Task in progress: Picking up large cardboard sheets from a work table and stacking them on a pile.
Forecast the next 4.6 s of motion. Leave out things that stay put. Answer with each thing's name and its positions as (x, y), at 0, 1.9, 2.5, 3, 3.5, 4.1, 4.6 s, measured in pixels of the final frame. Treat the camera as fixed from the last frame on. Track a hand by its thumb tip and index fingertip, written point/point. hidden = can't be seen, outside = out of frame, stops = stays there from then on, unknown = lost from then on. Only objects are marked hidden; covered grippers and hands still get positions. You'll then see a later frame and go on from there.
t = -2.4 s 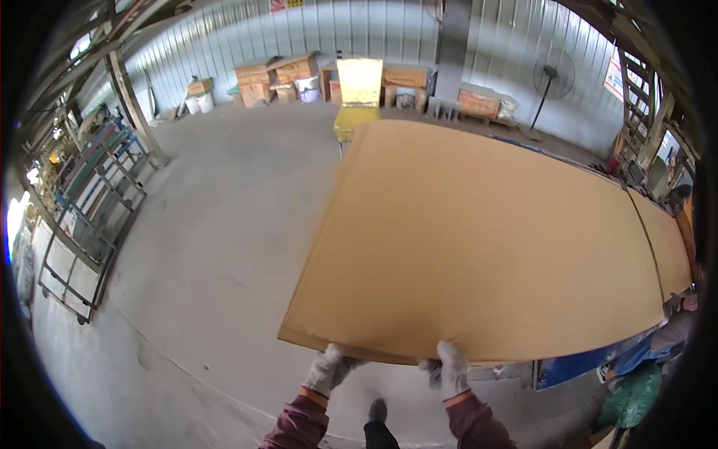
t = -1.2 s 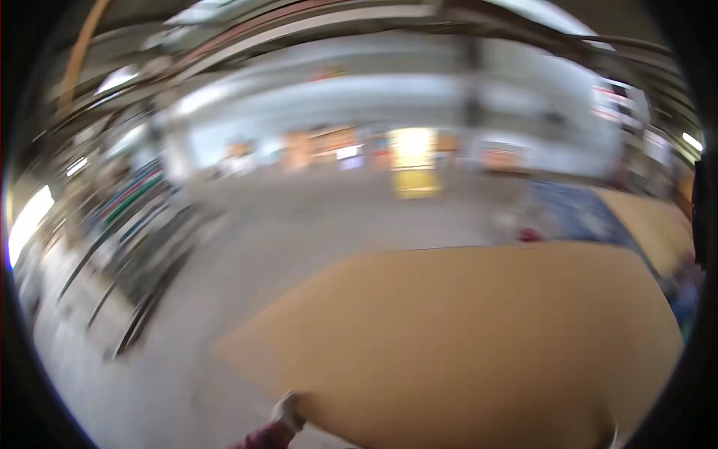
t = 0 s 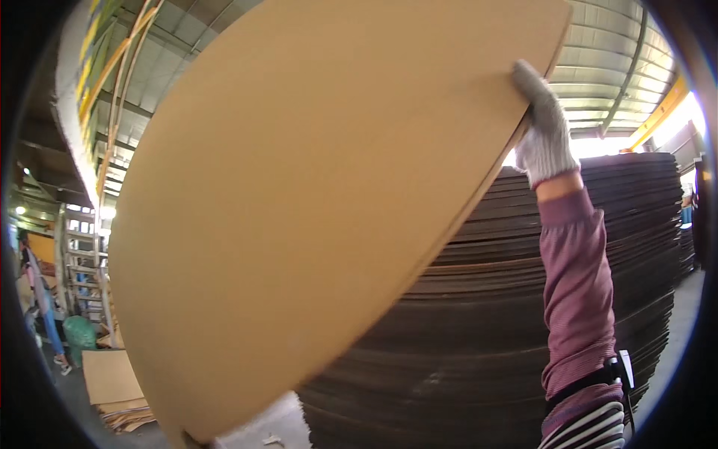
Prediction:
large tan cardboard sheets: (309, 191) (402, 174) (335, 190) hidden hidden hidden hidden
left hand: (185, 433)/(188, 434) (381, 163)/(374, 161) (389, 325)/(395, 312) unknown

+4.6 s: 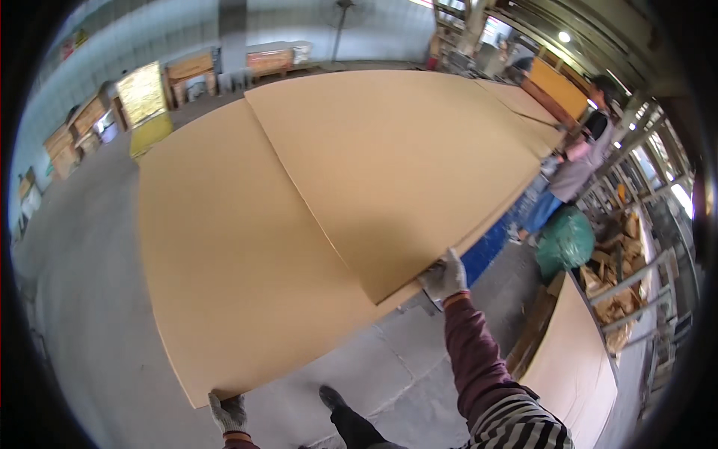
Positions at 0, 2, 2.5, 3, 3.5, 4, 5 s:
large tan cardboard sheet: (241, 258) (388, 398) hidden hidden hidden hidden hidden
large tan cardboard sheet: (398, 168) (394, 390) hidden hidden hidden hidden hidden
right hand: (450, 247)/(428, 248) outside unknown

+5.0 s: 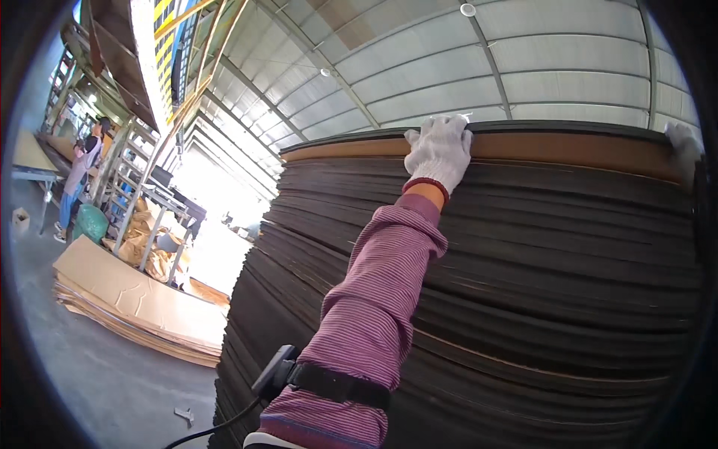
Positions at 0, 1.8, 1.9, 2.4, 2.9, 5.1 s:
right hand: (679, 137)/(676, 124) (59, 313)/(62, 317) unknown

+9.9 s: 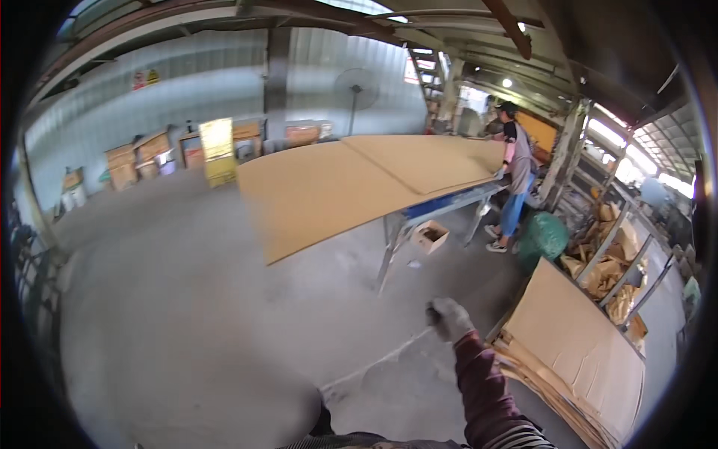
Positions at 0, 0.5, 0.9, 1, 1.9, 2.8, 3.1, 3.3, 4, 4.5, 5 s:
large tan cardboard sheet: (320, 193) (320, 193) (296, 184) (288, 187) hidden hidden hidden hidden hidden hidden hidden
large tan cardboard sheet: (426, 157) (426, 157) (347, 148) (346, 154) (332, 151) (361, 161) (357, 166) (357, 166) (357, 166) (357, 166) (282, 190)
large tan cardboard sheet: hidden hidden hidden hidden (425, 125) (425, 125) (425, 125) (425, 125) (425, 125) (389, 156) (364, 159)
left hand: (139, 442)/(143, 445) (269, 278)/(275, 286) (264, 274)/(272, 271) (272, 267)/(276, 266) (242, 263)/(247, 261) (233, 244)/(243, 249) (223, 275)/(231, 281) (224, 259)/(231, 266) (242, 235)/(251, 243) (239, 239)/(245, 244) (244, 235)/(246, 238)
right hand: (439, 316)/(436, 320) (395, 221)/(391, 223) (390, 199)/(382, 203) (397, 191)/(388, 195) (392, 210)/(385, 214) (401, 222)/(398, 227) (407, 242)/(406, 244) (411, 252)/(408, 254) (412, 244)/(411, 246) (409, 209)/(412, 205) (398, 184)/(394, 187)

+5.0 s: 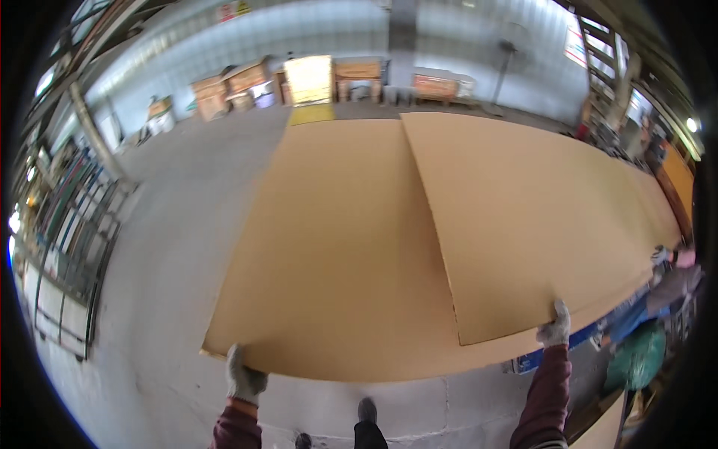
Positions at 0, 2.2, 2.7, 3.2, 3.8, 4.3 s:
large tan cardboard sheet: (342, 253) outside hidden hidden hidden hidden

